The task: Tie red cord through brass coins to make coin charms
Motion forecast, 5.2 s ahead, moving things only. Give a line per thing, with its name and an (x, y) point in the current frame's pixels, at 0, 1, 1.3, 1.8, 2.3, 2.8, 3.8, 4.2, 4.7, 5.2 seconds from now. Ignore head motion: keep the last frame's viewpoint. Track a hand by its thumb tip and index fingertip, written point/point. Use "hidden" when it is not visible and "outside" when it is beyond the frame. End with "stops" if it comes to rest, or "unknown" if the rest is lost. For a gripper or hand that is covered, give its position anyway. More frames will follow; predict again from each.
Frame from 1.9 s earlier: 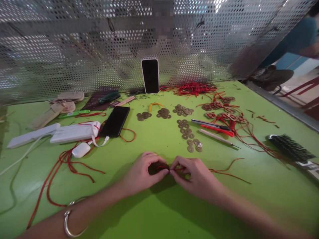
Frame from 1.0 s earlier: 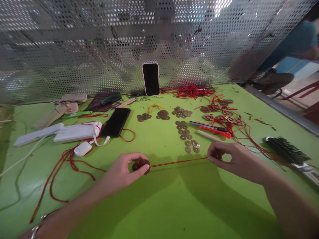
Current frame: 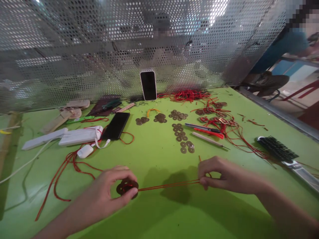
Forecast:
brass coin charm with red cord: (128, 188) (119, 176) (124, 174) (131, 171) stops
red and black utility knife: (207, 130) (207, 130) (207, 130) (207, 130) (207, 130) (207, 123) (204, 156) (205, 163) (211, 166) (213, 164)
left hand: (135, 189)/(133, 192) (127, 176)/(125, 175) (150, 171)/(154, 157) (208, 163)/(206, 171) (209, 161)/(207, 170) (198, 152)/(200, 160) (183, 133)/(186, 141) (192, 139)/(192, 149) (200, 145)/(201, 154) (203, 150)/(202, 159)
right hand: (200, 183)/(204, 191) (209, 163)/(211, 171) (209, 164)/(209, 171) (212, 162)/(210, 167) (220, 133)/(212, 132) (207, 127)/(207, 121) (200, 145)/(193, 143) (197, 145)/(189, 142) (206, 144)/(202, 162) (208, 139)/(207, 161)

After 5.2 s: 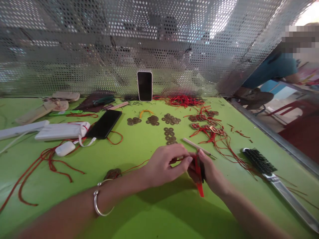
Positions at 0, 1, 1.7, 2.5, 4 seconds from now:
red and black utility knife: (199, 173) (200, 176) (194, 179) (195, 183) (198, 179)
left hand: (190, 159)/(189, 168) (194, 153)/(194, 156) (184, 146)/(186, 149) (184, 151)/(187, 153) (191, 175)/(196, 168)
right hand: (197, 148)/(194, 170) (192, 153)/(194, 178) (185, 162)/(184, 169) (187, 159)/(189, 179) (195, 161)/(188, 173)

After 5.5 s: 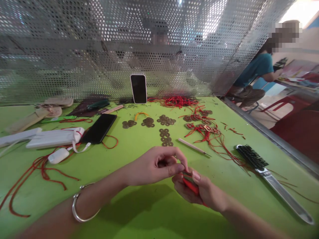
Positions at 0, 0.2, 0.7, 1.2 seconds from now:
red and black utility knife: (192, 186) (192, 184) (226, 174) (198, 170)
left hand: (186, 169)/(186, 172) (185, 169)/(184, 171) (157, 137)/(158, 140) (177, 153)/(175, 155)
right hand: (187, 170)/(190, 192) (189, 171)/(192, 195) (243, 157)/(217, 185) (181, 157)/(180, 160)

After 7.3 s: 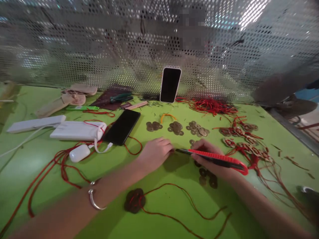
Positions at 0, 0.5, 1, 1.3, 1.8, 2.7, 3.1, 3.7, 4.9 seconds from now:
red and black utility knife: (214, 159) (215, 159) (217, 162) (220, 163) (217, 162) stops
right hand: (192, 154)/(194, 152) (192, 154)/(195, 154) (193, 157)/(196, 158) (195, 158)/(200, 160) (193, 158)/(195, 157) (191, 159)/(193, 159) stops

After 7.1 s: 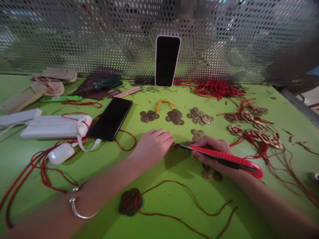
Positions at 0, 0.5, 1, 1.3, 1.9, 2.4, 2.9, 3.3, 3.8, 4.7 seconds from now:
red and black utility knife: (223, 158) (226, 159) (225, 160) (226, 160) (231, 158) (229, 159) (230, 162) (221, 160) stops

